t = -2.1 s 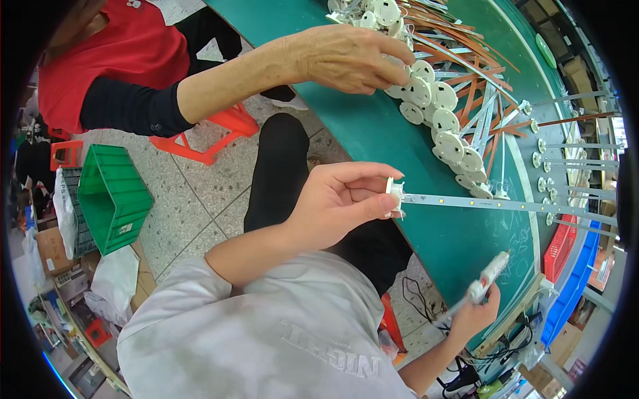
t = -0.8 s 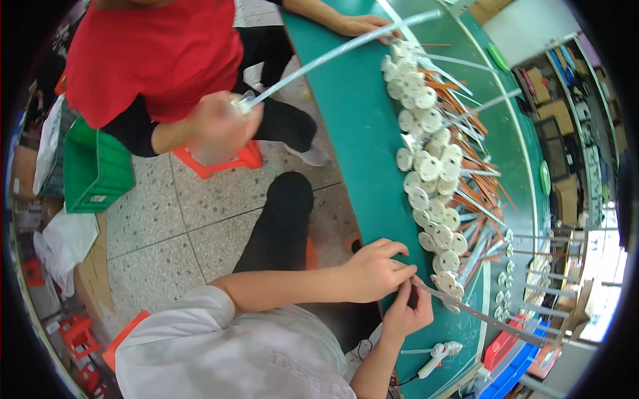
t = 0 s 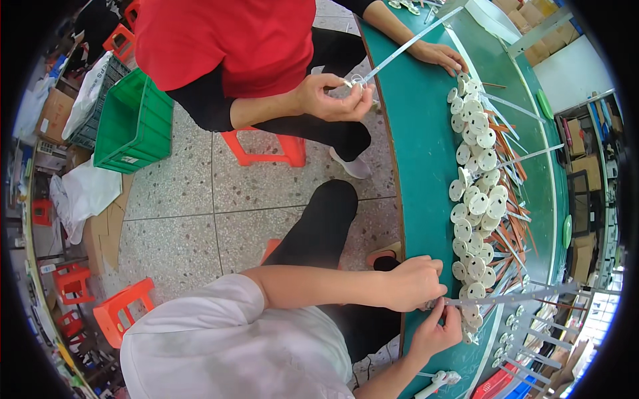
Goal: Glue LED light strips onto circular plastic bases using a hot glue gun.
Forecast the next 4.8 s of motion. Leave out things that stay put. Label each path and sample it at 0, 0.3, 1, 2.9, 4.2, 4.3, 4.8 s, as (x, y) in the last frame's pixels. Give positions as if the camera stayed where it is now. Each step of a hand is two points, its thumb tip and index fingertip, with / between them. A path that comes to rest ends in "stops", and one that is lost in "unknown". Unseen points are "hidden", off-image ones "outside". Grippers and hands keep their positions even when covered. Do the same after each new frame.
LED strip with round white base: (504, 298) (485, 345) (485, 341) (489, 352) (493, 345) (499, 338) (515, 324)
left hand: (423, 308)/(429, 297) (421, 304)/(426, 292) (419, 303)/(426, 290) (410, 342)/(434, 320) (427, 344)/(447, 320) (423, 334)/(441, 308) (440, 296)/(460, 272)
right hand: (441, 301)/(440, 304) (438, 306)/(440, 308) (445, 305)/(445, 306) (450, 336)/(452, 338) (453, 341)/(462, 336) (450, 351)/(462, 346) (415, 390)/(435, 387)

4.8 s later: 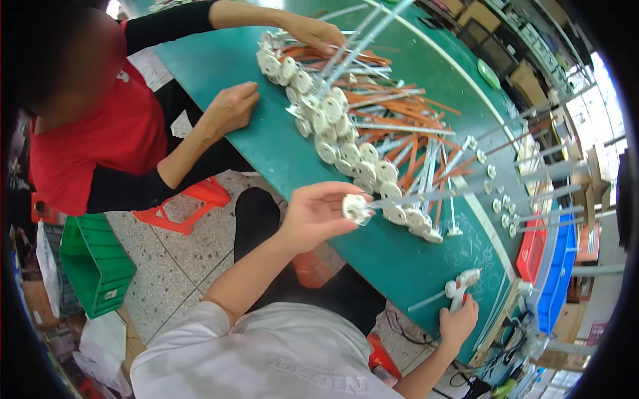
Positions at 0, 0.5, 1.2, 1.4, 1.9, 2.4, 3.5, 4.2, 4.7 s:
white hot glue gun: (460, 286) (486, 290) (389, 301) (382, 302) (377, 305) (381, 307) stops
LED strip with round white base: (464, 192) (462, 133) (411, 235) (412, 247) (408, 269) stops
left hand: (350, 225)/(356, 190) (342, 201)/(353, 172) (312, 274)/(317, 233) (315, 280)/(320, 239) (310, 284)/(318, 244) stops
right hand: (449, 312)/(467, 296) (465, 297)/(470, 290) (356, 318)/(359, 303) (352, 321)/(355, 306) (354, 323)/(355, 307) (358, 325)/(356, 308) (357, 329)/(360, 309) (356, 331)/(356, 309) (354, 334)/(355, 309)

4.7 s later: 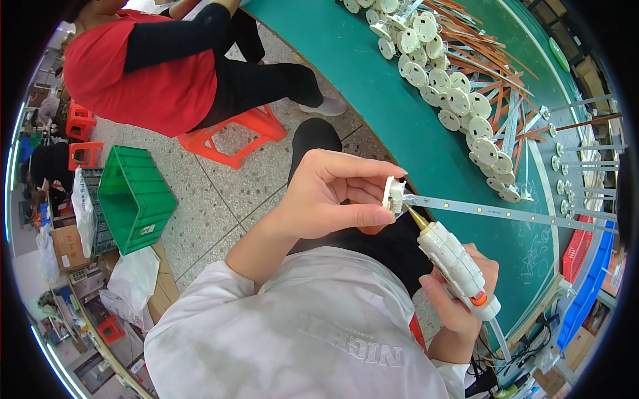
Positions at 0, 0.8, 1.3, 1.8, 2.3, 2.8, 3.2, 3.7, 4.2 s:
white hot glue gun: (453, 262) (453, 262) (451, 270) (451, 276) stops
LED strip with round white base: (501, 212) (509, 183) (514, 181) (512, 203) (514, 212) (514, 211) (516, 211) (516, 193) (515, 194)
left hand: (384, 219)/(402, 169) (380, 195)/(403, 186) (366, 181)/(397, 203) (354, 180)/(393, 207) (358, 181)/(399, 211) (352, 182)/(396, 213) (352, 181)/(397, 214) (347, 187)/(395, 205) (347, 185)/(393, 202)
right hand: (420, 287)/(428, 256) (421, 282)/(427, 258) (421, 290)/(432, 278) (419, 294)/(429, 271) (416, 293)/(425, 276) (414, 297)/(425, 266) (415, 297)/(424, 270) (413, 300)/(425, 272) (417, 301)/(427, 277)

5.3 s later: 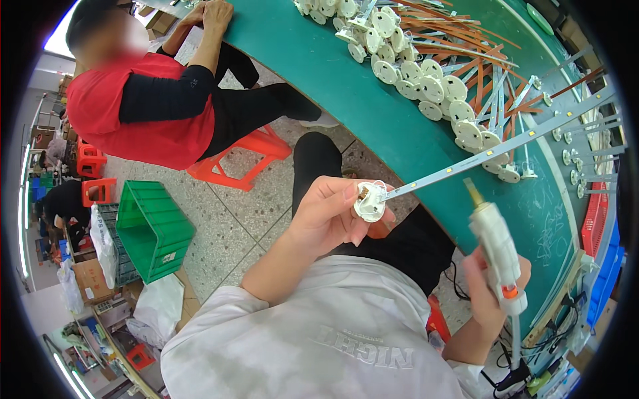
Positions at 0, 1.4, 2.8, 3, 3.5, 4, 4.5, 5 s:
white hot glue gun: (496, 249) (547, 255) stops
LED strip with round white base: (491, 154) (611, 258) (608, 203) stops
orange-backed LED strip with round white base: hidden (509, 137) (509, 137) (509, 137) (535, 188) (542, 227) (543, 214) (542, 183)
left hand: (343, 189)/(386, 186) (454, 208)/(463, 202) (437, 166)/(431, 164) (440, 161)/(433, 159) (463, 206)/(460, 186) (451, 257)/(459, 210) (440, 240)/(458, 218) (434, 217)/(457, 207)
right hand: (470, 264)/(478, 262) (592, 223)/(589, 222) (546, 149)/(547, 154) (503, 118)/(512, 126) (531, 194)/(529, 195) (522, 220)/(525, 208) (487, 222)/(492, 209) (549, 257)/(558, 255)

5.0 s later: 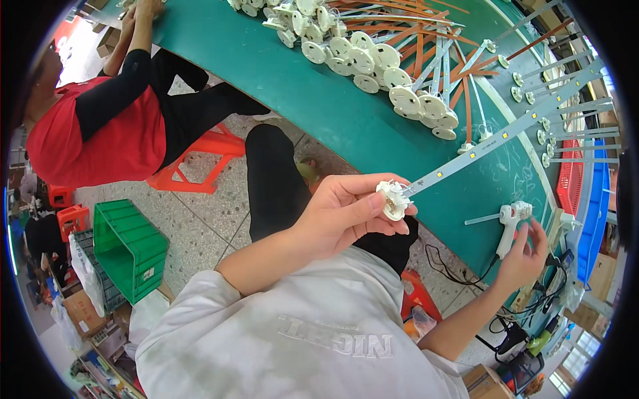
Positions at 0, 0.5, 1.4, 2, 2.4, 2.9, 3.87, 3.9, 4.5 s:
white hot glue gun: (511, 220) (514, 219) (469, 258) (431, 253) (428, 247) (423, 243) stops
orange-backed LED strip with round white base: (496, 141) (494, 134) (476, 140) (438, 151) (417, 158) (422, 180) (419, 184) (419, 184) (425, 185)
left hand: (375, 193)/(405, 180) (372, 183)/(400, 169) (365, 183)/(385, 167) (334, 183)/(360, 167) (332, 195)/(348, 168) (332, 210)/(352, 176) (338, 210)/(353, 176) (338, 212)/(353, 177) (339, 217)/(352, 176)
right hand: (524, 220)/(533, 217) (507, 243)/(525, 227) (418, 269)/(441, 239) (411, 285)/(406, 252) (408, 270)/(402, 254) (407, 277)/(397, 258) stops

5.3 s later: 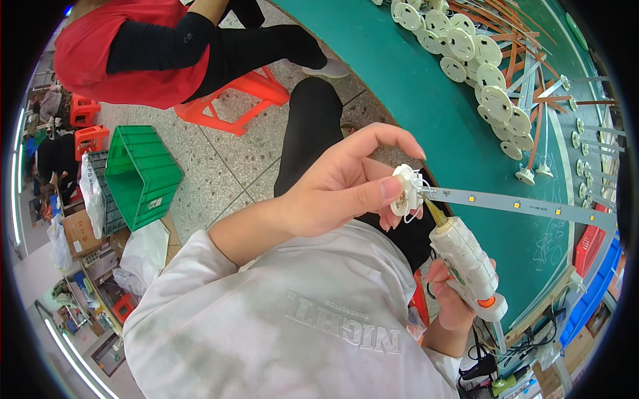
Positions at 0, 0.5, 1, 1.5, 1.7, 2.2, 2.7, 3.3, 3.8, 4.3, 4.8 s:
white hot glue gun: (465, 261) (464, 263) (462, 263) (462, 260) (462, 259) (456, 259) (449, 261) (449, 266) stops
orange-backed LED strip with round white base: (517, 204) (519, 181) (523, 189) (536, 183) (522, 143) (518, 139) (517, 181) (514, 190) (517, 189) (518, 190) (516, 201)
left hand: (391, 185)/(415, 153) (384, 170)/(407, 162) (384, 181)/(407, 157) (390, 176)/(420, 153) (389, 165)/(423, 154) (378, 147)/(422, 156) (369, 154)/(413, 160) (370, 149)/(415, 163) (371, 149)/(417, 164) (378, 151)/(421, 169) (378, 156)/(421, 176)

